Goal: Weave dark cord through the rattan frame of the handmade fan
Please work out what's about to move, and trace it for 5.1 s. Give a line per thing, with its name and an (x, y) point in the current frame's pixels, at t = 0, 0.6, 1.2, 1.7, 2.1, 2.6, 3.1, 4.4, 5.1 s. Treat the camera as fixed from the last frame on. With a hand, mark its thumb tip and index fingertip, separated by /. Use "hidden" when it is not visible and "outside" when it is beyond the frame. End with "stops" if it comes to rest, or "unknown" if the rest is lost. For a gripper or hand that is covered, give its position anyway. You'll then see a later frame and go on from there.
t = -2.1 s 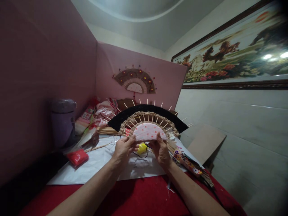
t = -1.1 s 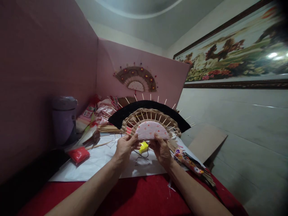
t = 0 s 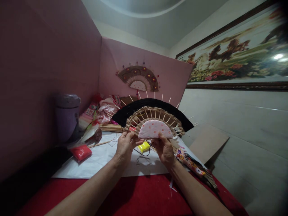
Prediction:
black and rattan handmade fan with pink center: (154, 115) (154, 115) (155, 115) (156, 114) (155, 115) (156, 115) (152, 116) (140, 116) (134, 114)
left hand: (136, 133)/(135, 133) (135, 132)/(136, 133) (133, 134)/(134, 133) (132, 134)/(132, 133) (132, 135)/(133, 133) (132, 135)/(132, 133) (142, 138)/(142, 136) (134, 131)/(134, 129) (136, 130)/(136, 131)
right hand: (159, 133)/(160, 136) (160, 133)/(161, 137) (158, 134)/(161, 137) (156, 137)/(158, 138) (156, 138)/(159, 137) (156, 138)/(158, 139) (155, 135)/(157, 140) (162, 131)/(164, 131) (156, 135)/(157, 137)

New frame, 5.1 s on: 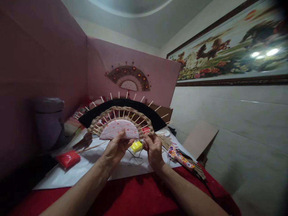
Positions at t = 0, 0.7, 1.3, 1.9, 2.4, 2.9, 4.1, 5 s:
black and rattan handmade fan with pink center: (122, 115) (117, 109) (120, 116) (126, 125) (122, 123) (118, 120) (113, 119) (109, 117)
dark cord: (139, 155) (147, 144) (151, 136) (149, 135) (147, 134) (147, 133) (142, 132) (140, 134)
left hand: (126, 131)/(126, 132) (117, 127)/(118, 127) (109, 127)/(107, 122) (113, 129)/(116, 127) (109, 127)/(111, 124) (106, 126)/(107, 123) (103, 125)/(102, 122) (101, 124)/(98, 121)
right hand: (145, 135)/(147, 137) (146, 134)/(147, 138) (152, 131)/(153, 133) (154, 129)/(147, 127) (152, 129)/(149, 133) (151, 130)/(152, 136) (144, 138)/(142, 140) (144, 140)/(142, 142)

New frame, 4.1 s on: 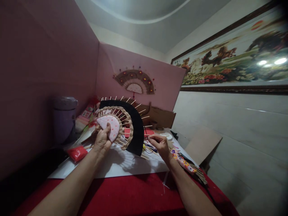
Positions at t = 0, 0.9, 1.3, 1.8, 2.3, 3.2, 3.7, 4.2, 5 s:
black and rattan handmade fan with pink center: (120, 119) (116, 116) (115, 116) (111, 114) (111, 112) (114, 113) (112, 113) (117, 116) (115, 116)
dark cord: (146, 133) (144, 135) (143, 135) (143, 134) (143, 135) (144, 139) (145, 139) (145, 138) (145, 137)
left hand: (111, 124)/(110, 122) (109, 123)/(106, 120) (108, 125)/(106, 120) (105, 123)/(103, 119) (106, 123)/(101, 118) (107, 124)/(104, 119) (107, 124)/(102, 119) (109, 125)/(106, 120) (108, 125)/(105, 120)
right hand: (148, 139)/(147, 141) (148, 141)/(146, 143) (146, 144)/(144, 146) (148, 143)/(147, 146) (147, 144)/(148, 148) (145, 141)/(143, 142) (149, 141)/(150, 145) (147, 143)/(146, 144) (146, 142)/(143, 148)

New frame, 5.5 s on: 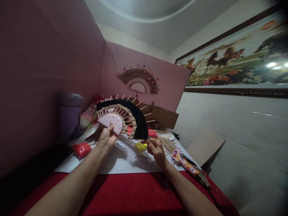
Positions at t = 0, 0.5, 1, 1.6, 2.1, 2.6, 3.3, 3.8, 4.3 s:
black and rattan handmade fan with pink center: (121, 114) (120, 114) (121, 114) (121, 114) (123, 115) (124, 116) (122, 118) (127, 125) (130, 123)
dark cord: (146, 141) (148, 140) (145, 142) (145, 144) (145, 145) (148, 141) (146, 147) (147, 145) (148, 143)
left hand: (114, 123)/(110, 118) (113, 123)/(110, 117) (113, 123)/(111, 118) (113, 124)/(110, 118) (113, 123)/(110, 118) (114, 122)/(112, 117) (112, 123)/(110, 120) (115, 127)/(115, 124) (120, 125)/(121, 122)
right hand: (147, 141)/(143, 145) (150, 140)/(146, 146) (148, 140)/(143, 145) (148, 141)/(143, 146) (148, 142)/(144, 149) (150, 137)/(150, 142) (152, 137)/(154, 140) (152, 137)/(152, 139) (150, 137)/(149, 139)

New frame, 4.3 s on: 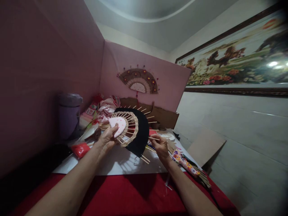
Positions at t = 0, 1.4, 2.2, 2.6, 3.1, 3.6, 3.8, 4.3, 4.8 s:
dark cord: (148, 144) (149, 143) (150, 140) (151, 141) (151, 141) (150, 143) (150, 143) (149, 143) (151, 138)
right hand: (149, 138)/(149, 139) (150, 148)/(149, 146) (157, 136)/(156, 137) (159, 136)/(158, 137) (157, 136)/(157, 137) (161, 134)/(160, 137) (160, 134)/(160, 138) (159, 134)/(158, 136) (156, 136)/(154, 136)

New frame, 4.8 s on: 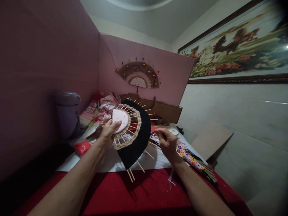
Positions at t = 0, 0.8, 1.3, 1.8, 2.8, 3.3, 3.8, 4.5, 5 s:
black and rattan handmade fan with pink center: (133, 123) (131, 124) (134, 130) (133, 131) (132, 133) (131, 134) (131, 137) (130, 141) (133, 141)
dark cord: (153, 134) (152, 132) (154, 133) (158, 134) (160, 134) (160, 133) (160, 132) (161, 135) (166, 138)
right hand: (157, 132)/(156, 132) (157, 129)/(156, 131) (157, 130)/(159, 133) (162, 127)/(164, 129) (161, 127)/(164, 130) (165, 128)/(164, 127) (160, 129)/(161, 131) (165, 126)/(167, 129) (166, 127)/(168, 131)

